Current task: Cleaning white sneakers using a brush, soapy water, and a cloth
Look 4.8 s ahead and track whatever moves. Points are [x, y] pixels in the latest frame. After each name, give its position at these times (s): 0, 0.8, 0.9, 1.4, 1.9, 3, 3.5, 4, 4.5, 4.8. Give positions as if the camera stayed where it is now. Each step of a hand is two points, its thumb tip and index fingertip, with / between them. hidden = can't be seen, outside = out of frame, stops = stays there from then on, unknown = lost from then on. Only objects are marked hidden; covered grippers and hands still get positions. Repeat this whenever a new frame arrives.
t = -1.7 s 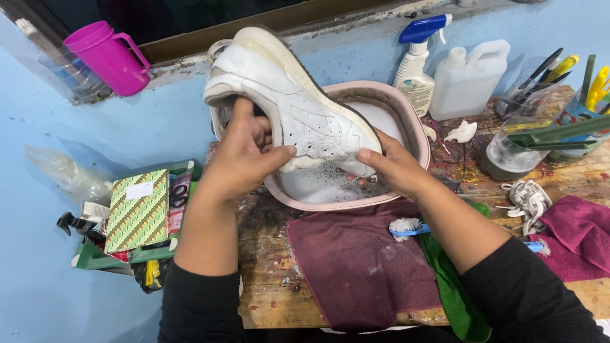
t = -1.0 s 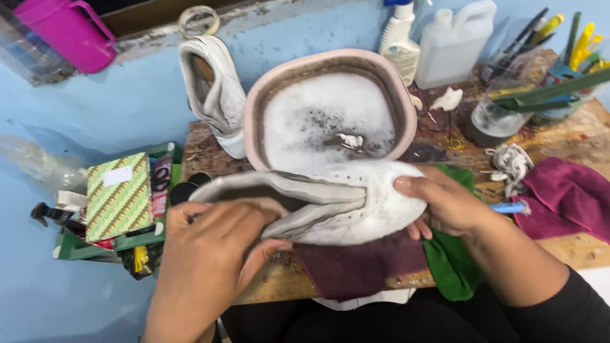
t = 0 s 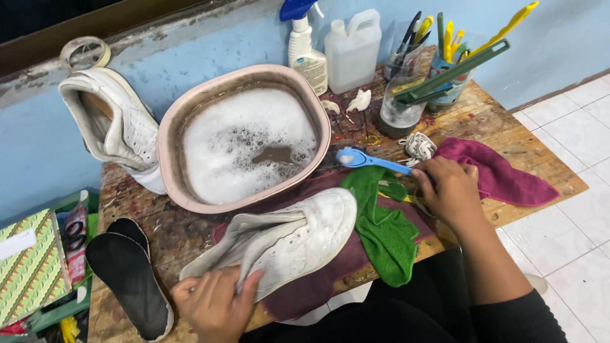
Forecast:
white sneaker: [276, 243] [302, 225] [302, 226] [306, 223] [308, 223] [304, 221] [302, 223] [303, 223] [304, 219] [305, 218]
green long-handled brush: [453, 73] [413, 91] [416, 90] [444, 85] [438, 109] [419, 128] [370, 218] [348, 252] [381, 202] [374, 199]
left hand: [261, 272]/[242, 283] [288, 250]/[266, 235] [288, 247]/[264, 232] [293, 246]/[257, 244] [286, 237]/[268, 244] [283, 236]/[269, 249] [285, 240]/[268, 247] [284, 239]/[270, 247] [285, 239]/[269, 245] [285, 240]/[267, 250]
right hand: [416, 173]/[419, 176] [441, 97]/[435, 88] [440, 77]/[436, 71] [460, 85]/[485, 87] [460, 117]/[478, 120] [435, 140]/[444, 130] [389, 222]/[400, 214] [363, 255]/[371, 241] [394, 211]/[410, 196] [387, 206]/[406, 199]

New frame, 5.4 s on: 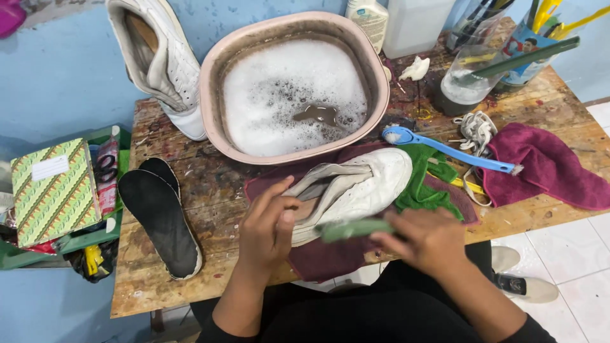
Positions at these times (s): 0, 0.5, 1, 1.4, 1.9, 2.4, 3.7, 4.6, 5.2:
white sneaker: [345, 193] [335, 198] [333, 201] [333, 200] [334, 203] [334, 198] [342, 187] [339, 182] [343, 188]
green long-handled brush: [376, 227] [388, 203] [344, 240] [341, 241] [370, 220] [358, 238] [418, 209] [454, 169] [367, 236]
left hand: [288, 213]/[300, 207] [263, 218]/[282, 213] [254, 226]/[282, 220] [251, 231]/[281, 221] [249, 232]/[281, 223] [250, 233]/[282, 222] [288, 215]/[283, 220] [294, 213]/[279, 214] [278, 203]/[280, 211]
right hand: [375, 232]/[385, 219] [383, 212]/[396, 201] [339, 250]/[354, 233] [336, 252]/[350, 234] [368, 234]/[385, 215] [355, 250]/[368, 230] [420, 219]/[431, 201] [450, 174]/[466, 166] [367, 246]/[376, 237]

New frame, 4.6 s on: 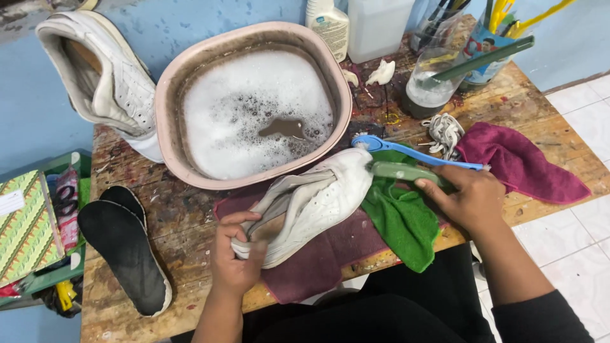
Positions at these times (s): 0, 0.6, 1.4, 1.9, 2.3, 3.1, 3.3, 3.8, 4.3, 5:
white sneaker: [305, 203] [309, 209] [303, 214] [299, 215] [301, 216] [298, 225] [299, 227] [297, 228] [298, 231] [305, 239]
green long-handled brush: [424, 175] [342, 253] [342, 253] [366, 223] [369, 214] [414, 197] [399, 195] [374, 225] [381, 230] [412, 202]
left hand: [259, 241]/[244, 243] [242, 232]/[246, 238] [223, 240]/[248, 239] [205, 269]/[247, 241] [206, 282]/[250, 245] [263, 273]/[241, 277] [268, 282]/[245, 287] [263, 281]/[248, 299] [266, 286]/[252, 303] [280, 305]/[263, 327]
right hand: [420, 182]/[435, 171] [342, 264]/[350, 253] [344, 258]/[358, 251] [363, 236]/[379, 229] [370, 225]/[387, 220] [413, 211]/[433, 210] [399, 208]/[416, 202] [379, 244]/[397, 241] [385, 249]/[404, 245] [415, 219]/[427, 198]

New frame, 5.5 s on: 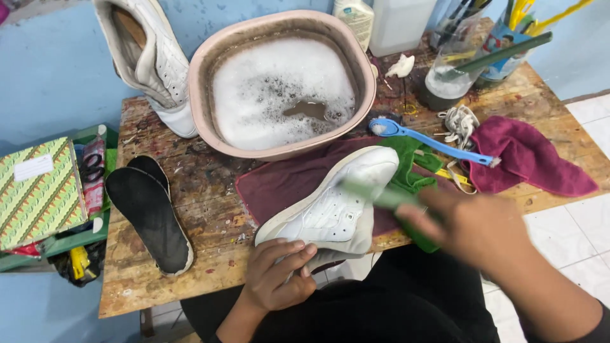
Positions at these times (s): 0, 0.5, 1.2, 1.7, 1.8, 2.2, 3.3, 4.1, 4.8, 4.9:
white sneaker: [331, 207] [332, 212] [331, 212] [333, 204] [333, 202] [331, 203] [331, 205] [327, 212] [329, 219] [329, 220]
green long-handled brush: [394, 199] [392, 194] [406, 170] [513, 55] [530, 35] [462, 62] [477, 76] [404, 156] [349, 209] [382, 178]
left hand: [305, 266]/[302, 281] [312, 277]/[301, 290] [310, 273]/[301, 288] [309, 269]/[297, 287] [308, 263]/[295, 283] [307, 265]/[293, 283] [301, 264]/[297, 279] [305, 271]/[296, 286] [308, 279]/[304, 295] [310, 279]/[302, 298]
right hand: [405, 219]/[432, 209] [407, 216]/[424, 184] [417, 188]/[437, 169] [525, 66]/[551, 55] [541, 40]/[565, 31] [471, 42]/[481, 52] [491, 75]/[517, 88] [420, 144]/[463, 158] [364, 193]/[398, 189] [396, 150]/[436, 169]

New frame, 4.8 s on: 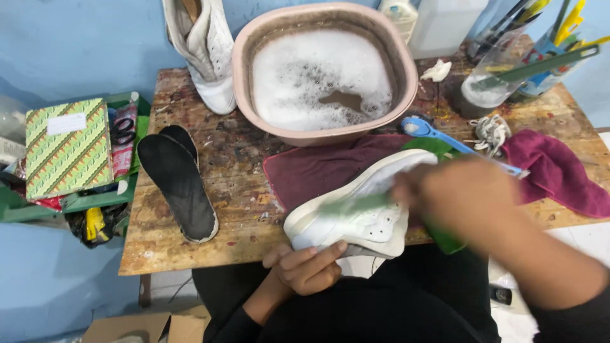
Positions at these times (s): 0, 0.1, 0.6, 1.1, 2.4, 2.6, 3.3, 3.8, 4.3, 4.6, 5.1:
white sneaker: [357, 207] [358, 208] [354, 201] [353, 201] [352, 202] [359, 205] [359, 187] [358, 178] [359, 183] [360, 182] [357, 175]
green long-handled brush: [376, 201] [415, 175] [345, 230] [413, 194] [407, 164] [403, 192] [455, 175] [440, 175] [458, 169] [437, 181] [463, 159]
left hand: [331, 260]/[322, 276] [332, 261]/[321, 279] [331, 269]/[326, 273] [320, 252]/[296, 272] [321, 246]/[285, 265] [318, 244]/[303, 247] [312, 231]/[319, 217] [309, 213]/[309, 196] [314, 223]/[319, 206] [315, 224]/[320, 210] [319, 217]/[308, 193]
right hand: [395, 186]/[428, 188] [435, 148]/[472, 171] [356, 210]/[382, 215] [440, 185]/[457, 186] [425, 150]/[456, 169] [430, 188]/[445, 179] [479, 178]/[484, 196] [454, 177]/[455, 189] [465, 172]/[467, 182] [455, 177]/[461, 180] [474, 161]/[479, 169]

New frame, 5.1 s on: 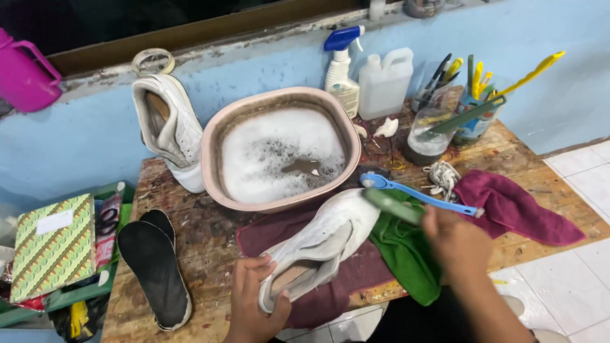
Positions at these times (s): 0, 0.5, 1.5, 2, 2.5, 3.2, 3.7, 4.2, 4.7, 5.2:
white sneaker: [317, 243] [309, 246] [305, 250] [305, 250] [305, 250] [305, 250] [308, 255] [268, 139] [233, 60] [237, 71]
green long-handled brush: [412, 214] [389, 230] [468, 149] [434, 132] [462, 118] stops
left hand: [285, 291]/[273, 268] [266, 278]/[265, 265] [251, 289]/[232, 266] [204, 245]/[201, 236] [274, 190]/[283, 174] [284, 169]/[284, 167] [285, 159]/[287, 146] [168, 109]/[226, 97] [223, 84]/[214, 70] [230, 94]/[212, 78]
right hand: [428, 212]/[437, 218] [402, 225]/[407, 227] [501, 162]/[517, 161] [428, 127]/[428, 118] [423, 222]/[417, 213] [375, 225]/[370, 217] [278, 241]/[283, 240] [288, 110]/[268, 97] [293, 14]/[299, 20] [287, 176]/[299, 182]

